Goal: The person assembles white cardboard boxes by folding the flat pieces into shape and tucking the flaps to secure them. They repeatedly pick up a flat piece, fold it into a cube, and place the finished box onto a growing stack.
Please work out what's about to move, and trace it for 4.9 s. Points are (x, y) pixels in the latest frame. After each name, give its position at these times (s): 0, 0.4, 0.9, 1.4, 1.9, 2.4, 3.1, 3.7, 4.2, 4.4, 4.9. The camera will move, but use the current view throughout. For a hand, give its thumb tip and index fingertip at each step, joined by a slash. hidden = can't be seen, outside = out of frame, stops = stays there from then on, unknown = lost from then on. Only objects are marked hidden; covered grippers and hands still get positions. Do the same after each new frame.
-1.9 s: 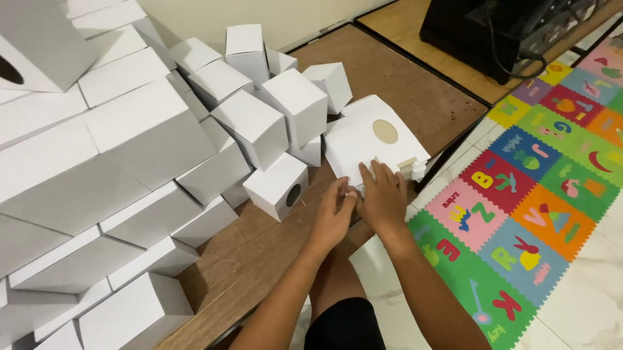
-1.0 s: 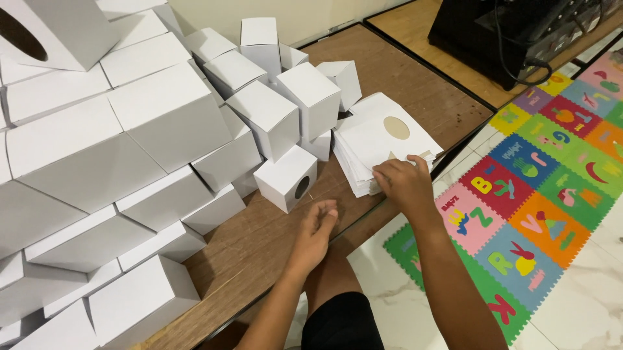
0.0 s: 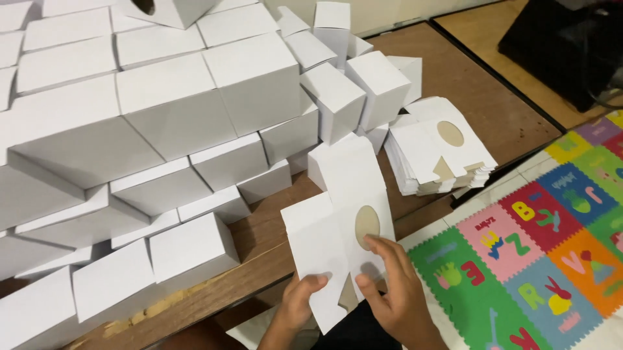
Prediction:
white cardboard box with oval window: (341, 228) (280, 241) (280, 266) (292, 250) (288, 252) (322, 250) (300, 261) (302, 257) (305, 245) (301, 244) (298, 233)
left hand: (323, 278)/(330, 269) (286, 304)/(289, 274) (250, 333)/(238, 248) (248, 280)/(254, 255) (242, 274)/(253, 252) (262, 248)/(279, 244) (276, 293)/(276, 263) (297, 286)/(295, 232) (285, 246)/(294, 235) (284, 254)/(294, 239) (310, 285)/(290, 242)
right hand: (362, 274)/(366, 240) (288, 284)/(299, 245) (283, 306)/(310, 246) (314, 263)/(327, 232) (318, 253)/(325, 233) (368, 307)/(356, 255) (313, 295)/(314, 253) (306, 280)/(308, 258) (331, 261)/(322, 204) (327, 259)/(319, 206) (314, 256)/(308, 209)

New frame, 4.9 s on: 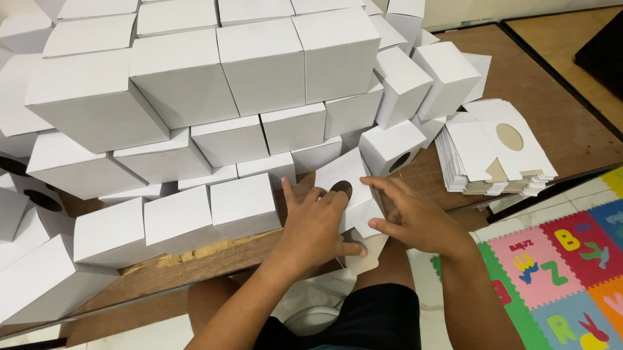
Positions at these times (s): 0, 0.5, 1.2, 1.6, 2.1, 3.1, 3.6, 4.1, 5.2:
white cardboard box with oval window: (352, 202) (353, 210) (359, 200) (364, 190) (361, 193) (351, 205) (349, 206) (351, 212) (345, 182)
left hand: (357, 252)/(342, 210) (354, 216)/(348, 218) (355, 198)/(352, 203) (345, 180)/(342, 195) (339, 186)/(333, 205) (344, 208)/(347, 222) (340, 212)/(340, 225) (346, 214)/(357, 215) (335, 203)/(320, 171)
right hand: (366, 225)/(364, 182) (383, 217)/(369, 178) (386, 210)/(391, 157) (360, 248)/(383, 224) (345, 236)/(366, 213) (374, 214)/(376, 201) (374, 216)/(382, 208) (363, 220)/(377, 184) (349, 205)/(375, 169)

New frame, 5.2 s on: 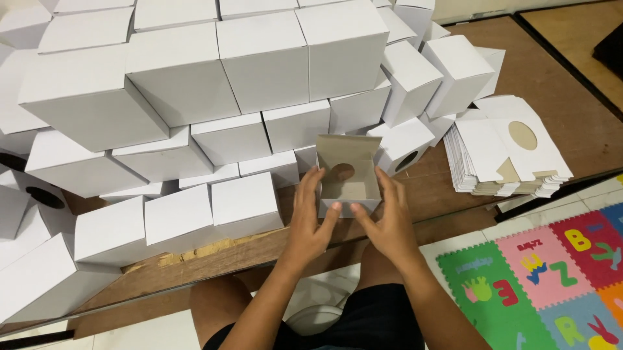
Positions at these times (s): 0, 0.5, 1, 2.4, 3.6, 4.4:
white cardboard box with oval window: (348, 182) (348, 187) (345, 187) (345, 183) (478, 78) (405, 24)
white cardboard box with oval window: (511, 142) (511, 142) (511, 142) (511, 142) (511, 142) (521, 128)
left hand: (337, 204)/(322, 170) (328, 197)/(331, 182) (328, 194)/(313, 171) (318, 185)/(310, 166) (391, 172)/(390, 156) (460, 196)/(460, 184)
right hand: (351, 206)/(379, 168) (392, 183)/(377, 182) (360, 192)/(372, 145) (355, 207)/(345, 190) (456, 128)/(551, 71) (462, 152)/(503, 134)

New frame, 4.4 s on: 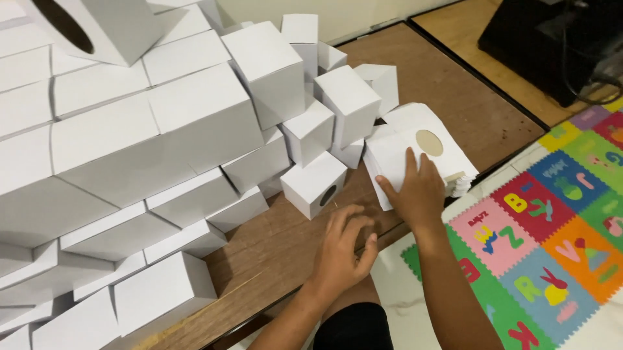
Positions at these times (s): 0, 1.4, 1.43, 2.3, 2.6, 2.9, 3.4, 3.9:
white cardboard box with oval window: (419, 148) (274, 279) (268, 282) (257, 306) (254, 306) (252, 305) (281, 281) (253, 315)
left hand: (373, 235)/(372, 221) (283, 349)/(293, 307) (279, 349)/(289, 310) (212, 348)/(223, 316) (200, 344)/(220, 308) (187, 341)/(208, 302) (221, 288)/(238, 270) (265, 345)/(249, 304)
right hand: (377, 177)/(410, 150) (277, 336)/(299, 272) (273, 339)/(292, 276) (283, 307)/(299, 269) (281, 302)/(300, 268) (296, 293)/(299, 261) (327, 330)/(316, 266) (284, 336)/(275, 297)

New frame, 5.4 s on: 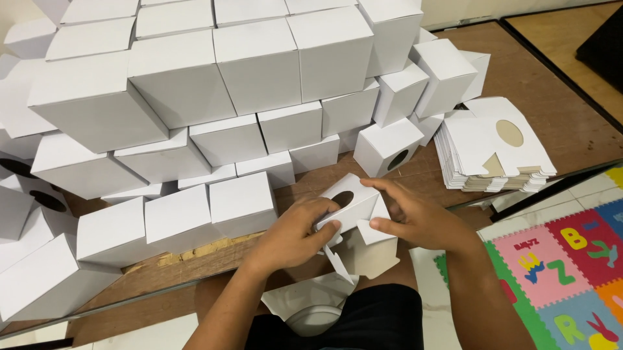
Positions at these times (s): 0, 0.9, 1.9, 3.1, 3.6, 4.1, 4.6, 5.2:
white cardboard box with oval window: (356, 222) (359, 191) (355, 205) (358, 211) (361, 199) (348, 184) (336, 186) (345, 189)
left hand: (335, 225)/(343, 221) (339, 197)/(337, 208) (334, 210)/(343, 209) (350, 225)/(352, 228) (345, 243)/(343, 240) (326, 224)/(317, 193) (320, 200)/(321, 180) (315, 198)/(327, 179)
right hand: (369, 226)/(363, 183) (350, 234)/(363, 218) (398, 204)/(382, 177) (378, 208)/(392, 181) (387, 198)/(379, 175) (331, 224)/(400, 167) (354, 207)/(357, 184) (371, 171)/(374, 138)

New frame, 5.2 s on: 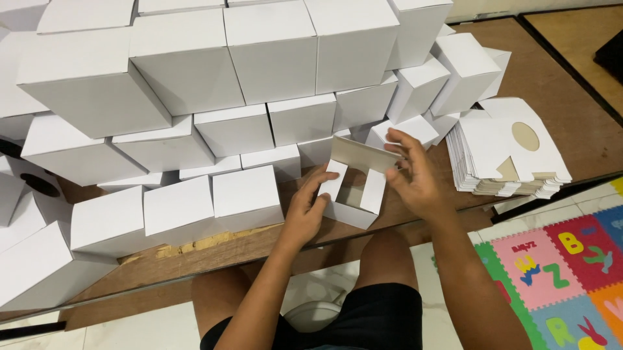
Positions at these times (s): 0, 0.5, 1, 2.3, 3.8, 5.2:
white cardboard box with oval window: (357, 187) (347, 189) (345, 189) (353, 189) (304, 184) (310, 182)
left hand: (324, 194)/(338, 174) (326, 197)/(323, 180) (338, 194)/(326, 178) (329, 197)/(321, 184) (268, 231)/(228, 222) (429, 216)/(427, 213)
right hand: (387, 169)/(390, 134) (354, 209)/(347, 185) (356, 199)/(341, 179) (355, 216)/(380, 177) (323, 205)/(336, 185) (472, 177)/(486, 167)

